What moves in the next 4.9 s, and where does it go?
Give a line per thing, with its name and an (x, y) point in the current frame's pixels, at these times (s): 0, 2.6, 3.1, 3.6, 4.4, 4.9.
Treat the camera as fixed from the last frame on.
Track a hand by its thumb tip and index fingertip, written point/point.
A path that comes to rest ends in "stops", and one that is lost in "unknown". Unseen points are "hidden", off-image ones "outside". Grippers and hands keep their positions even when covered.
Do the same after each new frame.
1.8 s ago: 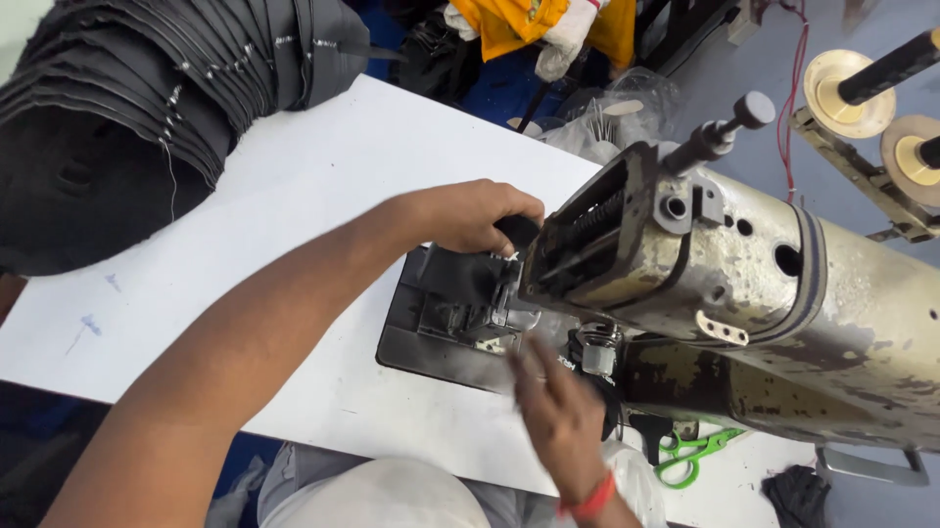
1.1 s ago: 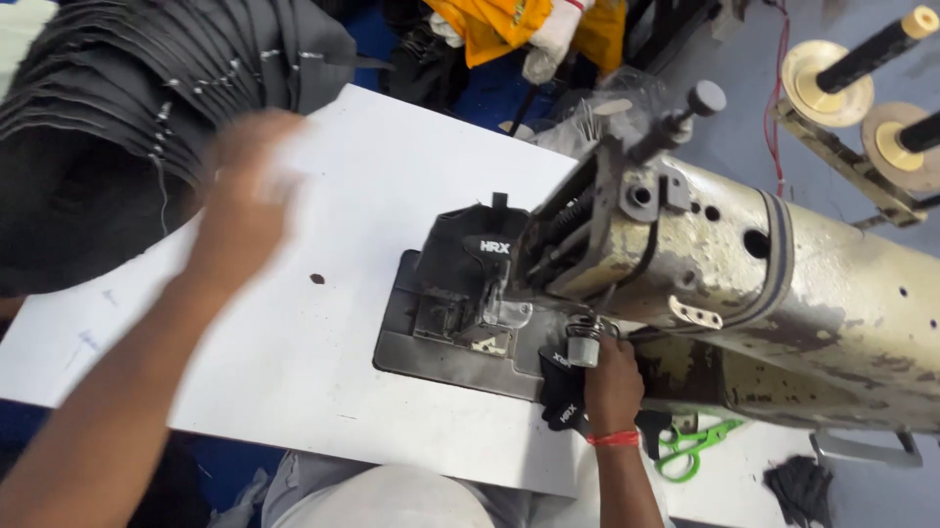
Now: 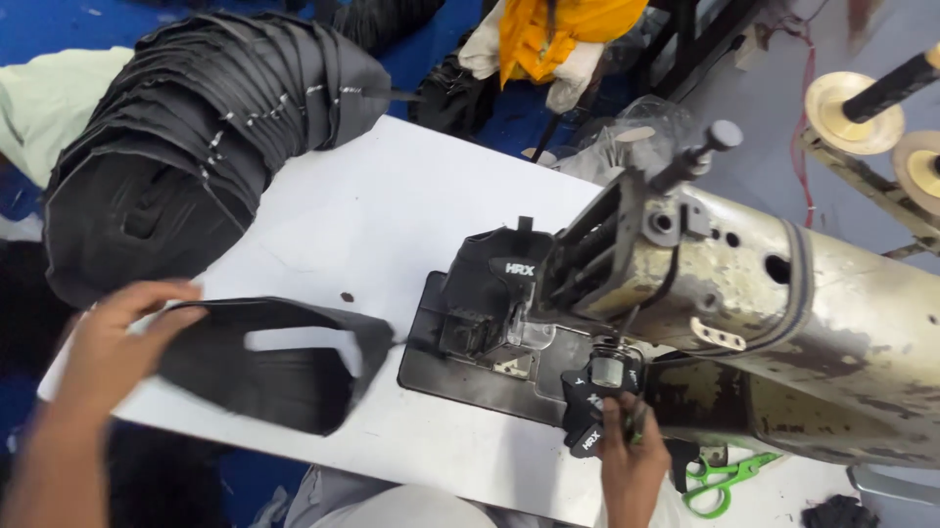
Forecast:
black shoe upper: (272, 364) (297, 467) (297, 467) outside outside (481, 496)
small green-handled thread snips: (634, 425) hidden hidden hidden hidden (573, 491)

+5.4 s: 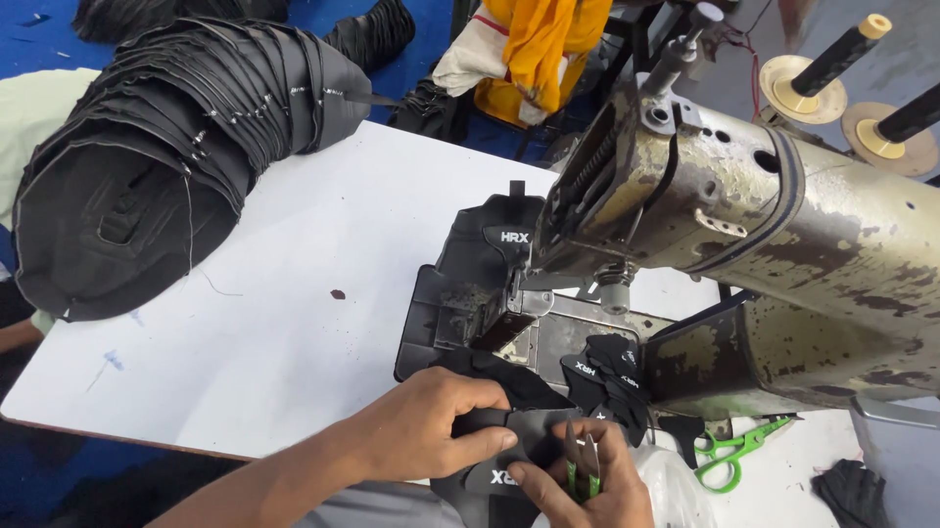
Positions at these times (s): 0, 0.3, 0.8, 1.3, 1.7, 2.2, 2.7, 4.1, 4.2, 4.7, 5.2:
black shoe upper: (507, 444) (487, 470) (485, 463) (483, 457) (482, 455) (483, 454) (488, 401) (497, 346) (495, 342) (481, 340) (493, 340)
black HRX logo patch: (505, 475) (495, 485) (497, 467) (492, 462) (491, 461) (490, 460) (492, 415) (495, 356) (492, 347) (479, 335) (483, 330)
small green-handled thread snips: (582, 463) (619, 455) (577, 428) (573, 426) (571, 425) (576, 429) (566, 380) hidden hidden hidden hidden
left hand: (506, 445)/(498, 433) (502, 443)/(493, 432) (497, 435)/(484, 428) (489, 430)/(486, 422) (490, 429)/(491, 418) (490, 429)/(482, 420) (490, 379)/(484, 371) (489, 319)/(490, 316) (481, 318)/(486, 309) (468, 307)/(479, 291) (490, 327)/(481, 296)
right hand: (520, 467)/(559, 433) (570, 429)/(579, 398) (510, 457)/(548, 418) (499, 452)/(550, 426) (500, 453)/(549, 425) (518, 462)/(550, 421) (509, 408)/(552, 357) (523, 348)/(536, 317) (532, 351)/(532, 327) (497, 332)/(524, 309) (507, 340)/(539, 327)

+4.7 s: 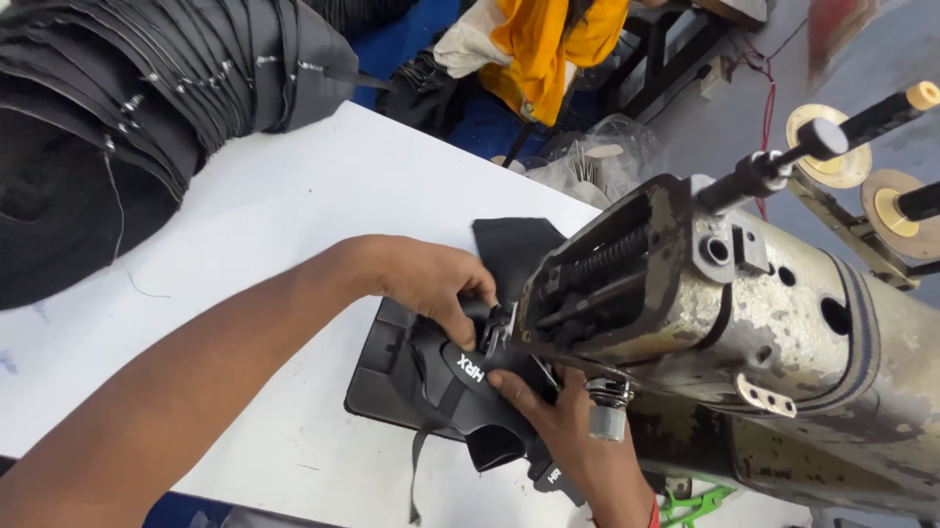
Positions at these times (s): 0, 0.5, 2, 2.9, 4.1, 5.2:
black shoe upper: (513, 249) (513, 249) (513, 249) (513, 249) (458, 264) (424, 257)
black shoe upper: (473, 389) (488, 393) (481, 363) (469, 346) (480, 365) (464, 319)
black HRX logo patch: (468, 367) (475, 365) (463, 316) (446, 312) (461, 350) hidden
left hand: (462, 343)/(476, 319) (487, 386)/(479, 335) (469, 344)/(453, 298) (442, 332)/(427, 273) (452, 293)/(452, 256) (373, 338)/(384, 295)
right hand: (492, 379)/(525, 351) (501, 385)/(536, 367) (547, 341)/(531, 319) (544, 337)/(544, 326) (594, 458)/(570, 442) (425, 335)/(460, 334)

